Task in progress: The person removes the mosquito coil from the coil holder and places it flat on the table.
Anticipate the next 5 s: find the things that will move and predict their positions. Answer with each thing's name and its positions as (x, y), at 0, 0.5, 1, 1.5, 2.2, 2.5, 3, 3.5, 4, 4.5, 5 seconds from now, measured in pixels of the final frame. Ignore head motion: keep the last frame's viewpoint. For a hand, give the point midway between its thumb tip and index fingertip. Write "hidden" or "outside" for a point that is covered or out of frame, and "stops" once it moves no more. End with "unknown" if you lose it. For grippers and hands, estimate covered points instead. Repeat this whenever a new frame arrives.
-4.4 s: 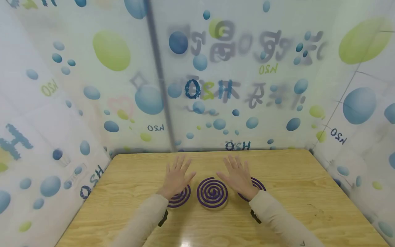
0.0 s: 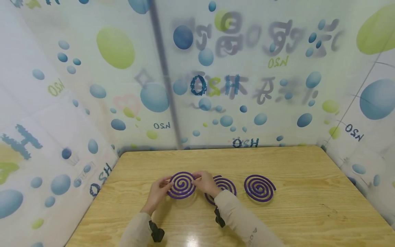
purple spiral mosquito coil: (181, 185) (185, 176) (187, 171) (187, 170) (188, 172) stops
left hand: (169, 180) (170, 173) (171, 168) (171, 170) (171, 173) (172, 175) (172, 175) (171, 176) stops
right hand: (189, 179) (192, 171) (194, 166) (195, 166) (197, 170) (198, 171) (198, 172) (195, 172) (195, 173) (197, 171) (198, 166)

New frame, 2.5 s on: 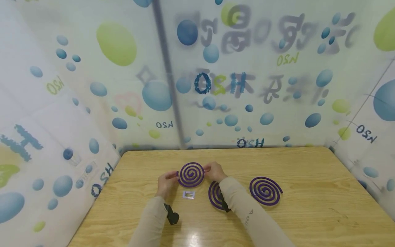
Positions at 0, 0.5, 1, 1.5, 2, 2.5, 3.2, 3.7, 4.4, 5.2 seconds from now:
left hand: (175, 176) (175, 176) (174, 177) (174, 177) (173, 177) (171, 176) (170, 173) (177, 171) (200, 177) (209, 186)
right hand: (202, 172) (201, 173) (198, 173) (199, 174) (200, 171) (202, 167) (205, 163) (212, 166) (227, 174) (230, 183)

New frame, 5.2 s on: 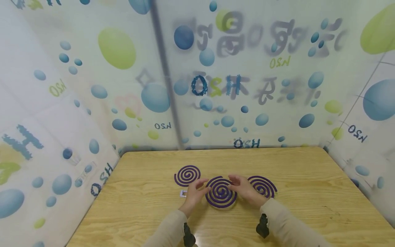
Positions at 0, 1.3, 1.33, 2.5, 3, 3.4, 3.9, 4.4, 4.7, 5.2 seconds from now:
purple spiral mosquito coil: (221, 192) (220, 191) (220, 192) (220, 191) (219, 187) (218, 181) (218, 172) (219, 167) (219, 168) (220, 170)
left hand: (206, 184) (206, 189) (206, 189) (206, 188) (204, 183) (203, 174) (202, 167) (203, 163) (202, 166) (202, 171)
right hand: (226, 182) (226, 186) (226, 186) (225, 185) (226, 180) (227, 174) (227, 167) (227, 162) (227, 163) (228, 167)

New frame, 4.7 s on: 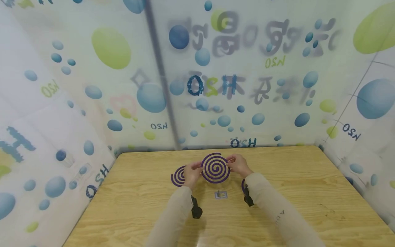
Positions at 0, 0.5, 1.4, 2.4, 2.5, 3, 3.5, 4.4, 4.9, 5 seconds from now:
left hand: (199, 166) (199, 171) (201, 175) (201, 176) (201, 176) (200, 173) (201, 168) (222, 175) (239, 184) (240, 185)
right hand: (223, 163) (225, 167) (225, 171) (226, 171) (226, 170) (224, 164) (229, 156) (252, 162) (266, 166) (267, 167)

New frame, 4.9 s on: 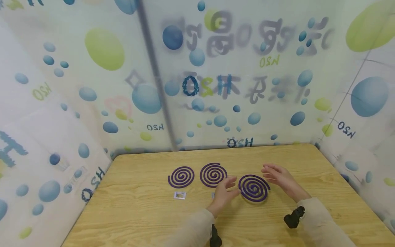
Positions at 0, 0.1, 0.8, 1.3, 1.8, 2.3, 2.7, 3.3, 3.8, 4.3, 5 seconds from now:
purple spiral mosquito coil: (254, 188) (254, 188) (254, 188) (253, 188) (253, 187) (253, 187) (253, 189) (253, 188) (253, 186) (252, 179) (247, 169)
left hand: (235, 184) (237, 185) (238, 186) (239, 187) (238, 186) (238, 186) (239, 187) (239, 187) (238, 186) (237, 177) (232, 168)
right hand: (262, 165) (264, 167) (263, 178) (259, 182) (259, 182) (259, 181) (257, 183) (257, 182) (257, 179) (261, 171) (257, 163)

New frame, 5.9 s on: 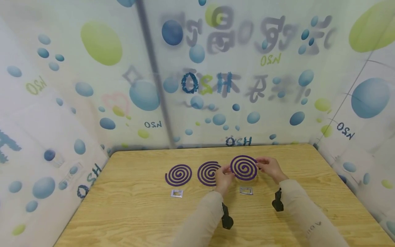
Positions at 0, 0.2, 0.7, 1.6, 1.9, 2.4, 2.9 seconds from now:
right hand: (253, 162) (252, 164) (253, 166) (254, 169) stops

